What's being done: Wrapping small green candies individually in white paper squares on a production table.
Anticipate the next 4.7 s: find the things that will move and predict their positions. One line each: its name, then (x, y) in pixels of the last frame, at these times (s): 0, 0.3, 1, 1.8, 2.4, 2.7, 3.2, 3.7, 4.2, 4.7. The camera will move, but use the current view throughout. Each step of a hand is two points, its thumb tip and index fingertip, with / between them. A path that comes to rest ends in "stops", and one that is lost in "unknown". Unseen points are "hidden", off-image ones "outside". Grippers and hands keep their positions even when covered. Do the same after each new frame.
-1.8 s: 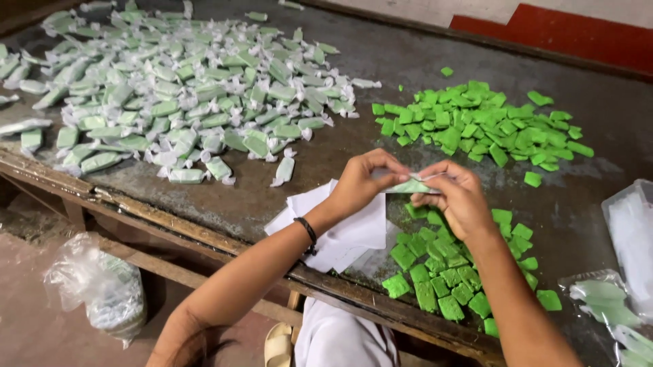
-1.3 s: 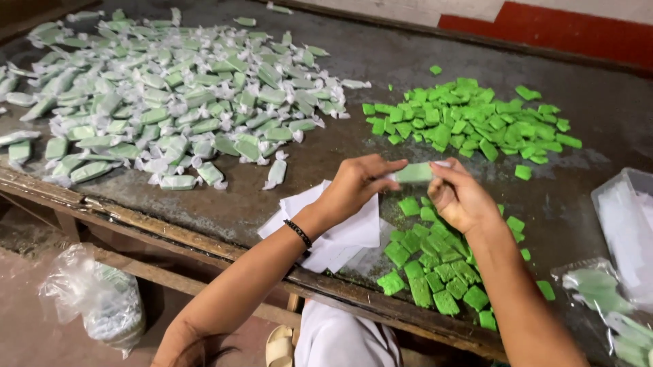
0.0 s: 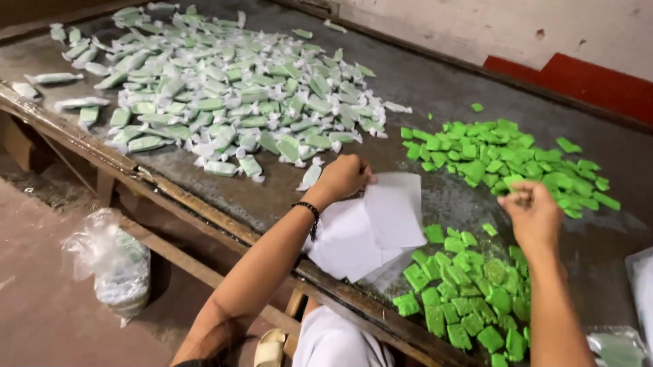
green candy piece: (513, 183) (451, 182) (433, 185) (432, 191) (442, 190) (434, 194) (431, 209) (442, 194) (446, 223) hidden
white paper wrapper: (394, 208) (402, 180) (419, 164) (433, 192) (442, 187) (444, 196) (431, 205) (445, 194) (449, 222) hidden
left hand: (368, 172)/(365, 183) (388, 175)/(384, 174) (407, 165)/(405, 162) (422, 185)/(421, 176) (405, 169)/(410, 150) (428, 203)/(422, 190) (432, 202)/(432, 190) (429, 204)/(436, 181) (434, 227)/(426, 233) (386, 180)/(379, 164)
right hand: (502, 199)/(509, 191) (461, 193)/(466, 187) (447, 189)/(448, 194) (444, 194)/(448, 192) (453, 196)/(457, 193) (440, 205)/(440, 200) (443, 207)/(441, 198) (463, 194)/(462, 192) (447, 209)/(463, 205) (469, 187)/(477, 170)

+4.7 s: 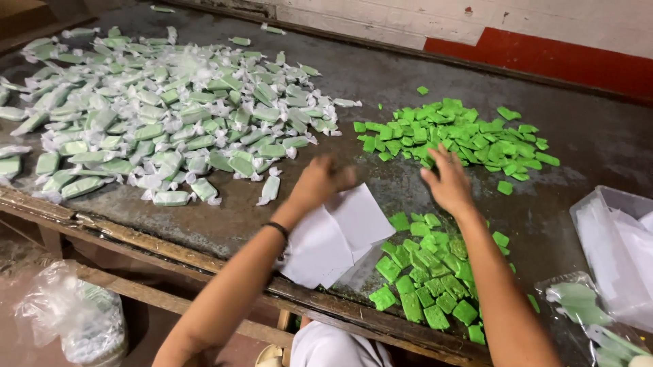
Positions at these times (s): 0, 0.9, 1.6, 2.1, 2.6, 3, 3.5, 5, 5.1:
green candy piece: hidden (403, 193) (372, 186) (377, 179) (374, 188) (388, 179) (379, 194) hidden hidden
white paper wrapper: (359, 215) (359, 194) (359, 188) (377, 184) (376, 186) (389, 173) (375, 194) hidden hidden
left hand: (341, 179)/(333, 164) (340, 179)/(337, 179) (363, 183)/(364, 172) (354, 170)/(356, 148) (372, 185)/(365, 181) (373, 181)/(364, 174) (376, 185)/(379, 178) (344, 193)/(337, 176) (342, 208)/(335, 194)
right hand: (422, 171)/(427, 153) (414, 191)/(408, 185) (374, 192)/(385, 170) (390, 182)/(392, 175) (397, 184)/(385, 170) (399, 185)/(409, 155) (392, 191)/(389, 182) (494, 189)/(498, 176) (509, 191)/(507, 185)

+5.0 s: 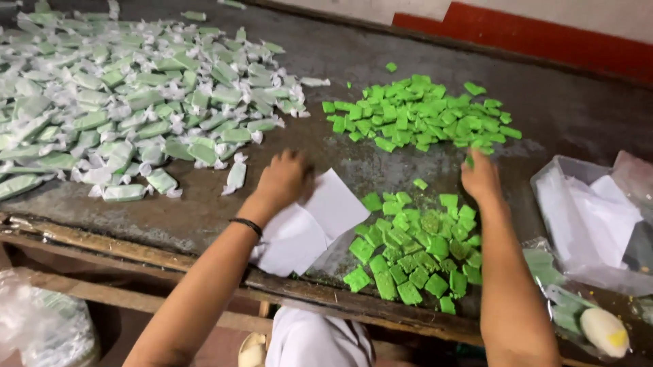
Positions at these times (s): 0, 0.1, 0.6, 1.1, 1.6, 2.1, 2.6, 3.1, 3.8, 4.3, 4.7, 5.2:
green candy piece: hidden hidden hidden (434, 173) (432, 182) (375, 171) (383, 176) (391, 176) (392, 191) (397, 174) (403, 184) hidden
white paper wrapper: (336, 204) (336, 208) (333, 206) (335, 185) (362, 148) (372, 165) (383, 173) (393, 170) (388, 188) (393, 174) (399, 183) hidden
left hand: (315, 178)/(307, 162) (314, 194)/(306, 180) (308, 198)/(302, 197) (313, 168)/(312, 166) (344, 146)/(344, 143) (381, 173)/(370, 161) (382, 179)/(374, 169) (388, 191)/(385, 160) (387, 185)/(387, 177) (384, 182)/(388, 164) (382, 182)/(379, 193) (320, 138)/(311, 127)
right hand: (460, 166)/(463, 154) (473, 168)/(472, 162) (467, 159)/(468, 143) (442, 180)/(441, 163) (426, 185)/(423, 179) (384, 176)/(402, 153) (395, 181)/(396, 176) (406, 177)/(404, 172) (404, 187)/(401, 180) (419, 173)/(421, 172) (423, 172)/(431, 172) (413, 181)/(405, 164)

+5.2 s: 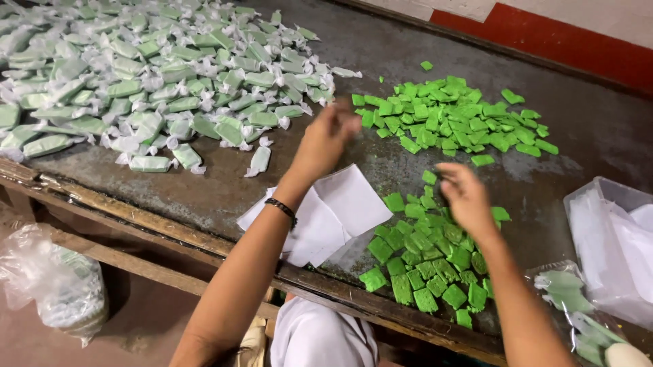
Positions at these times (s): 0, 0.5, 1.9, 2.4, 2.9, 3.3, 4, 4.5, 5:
green candy piece: hidden (406, 146) (391, 158) (397, 158) (392, 162) (395, 165) (406, 165) (406, 176) (404, 169)
white paper wrapper: (353, 199) (361, 192) (390, 145) (401, 148) (401, 160) (403, 165) (409, 157) (399, 170) (406, 164)
left hand: (354, 130)/(343, 117) (336, 174)/(334, 172) (382, 148)/(381, 143) (391, 159)/(391, 151) (386, 157)/(383, 158) (388, 161)/(382, 163) (405, 175)/(403, 163) (406, 168)/(397, 144) (402, 175)/(402, 145)
right hand: (445, 187)/(439, 168) (413, 160)/(408, 141) (399, 164)/(411, 142) (401, 166)/(404, 167) (399, 162)/(399, 165) (402, 168)/(404, 162) (409, 172)/(408, 165) (414, 164)/(418, 149) (410, 170)/(418, 137)

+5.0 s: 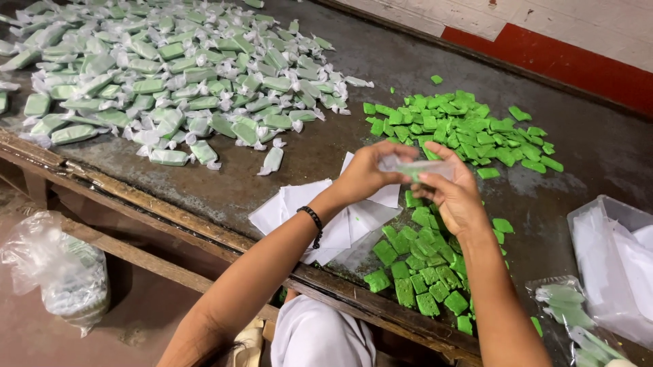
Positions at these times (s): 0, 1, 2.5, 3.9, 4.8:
green candy piece: (414, 174) (425, 166) hidden hidden hidden
green candy piece: hidden hidden (443, 170) (415, 165) (425, 165)
white paper wrapper: hidden hidden (373, 171) (411, 169) (422, 162)
left hand: (413, 180)/(414, 152) (409, 164)/(412, 162) (354, 149)/(353, 154) (410, 161)/(409, 150) (376, 154)/(376, 126)
right hand: (421, 176)/(429, 145) (442, 162)/(449, 167) (459, 173)/(460, 166) (422, 166)/(432, 159) (436, 164)/(443, 167)

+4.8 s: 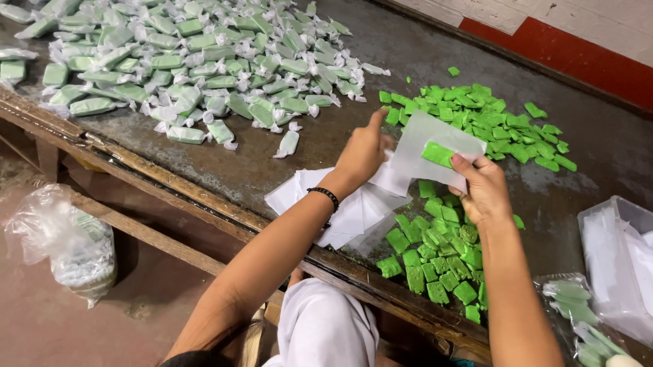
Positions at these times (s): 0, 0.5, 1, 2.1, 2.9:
green candy piece: (439, 155) (435, 156) (431, 154) (452, 158) hidden
white paper wrapper: (436, 152) (435, 150) (432, 150) (452, 158) hidden
left hand: (390, 142)/(391, 113) (435, 159)/(433, 142) (435, 161)/(425, 118) (435, 157)/(434, 158) (376, 145)/(356, 125)
right hand: (450, 155)/(457, 157) (455, 157)/(461, 165) (438, 165)/(450, 139) (472, 154)/(479, 160) (472, 168)/(469, 154)

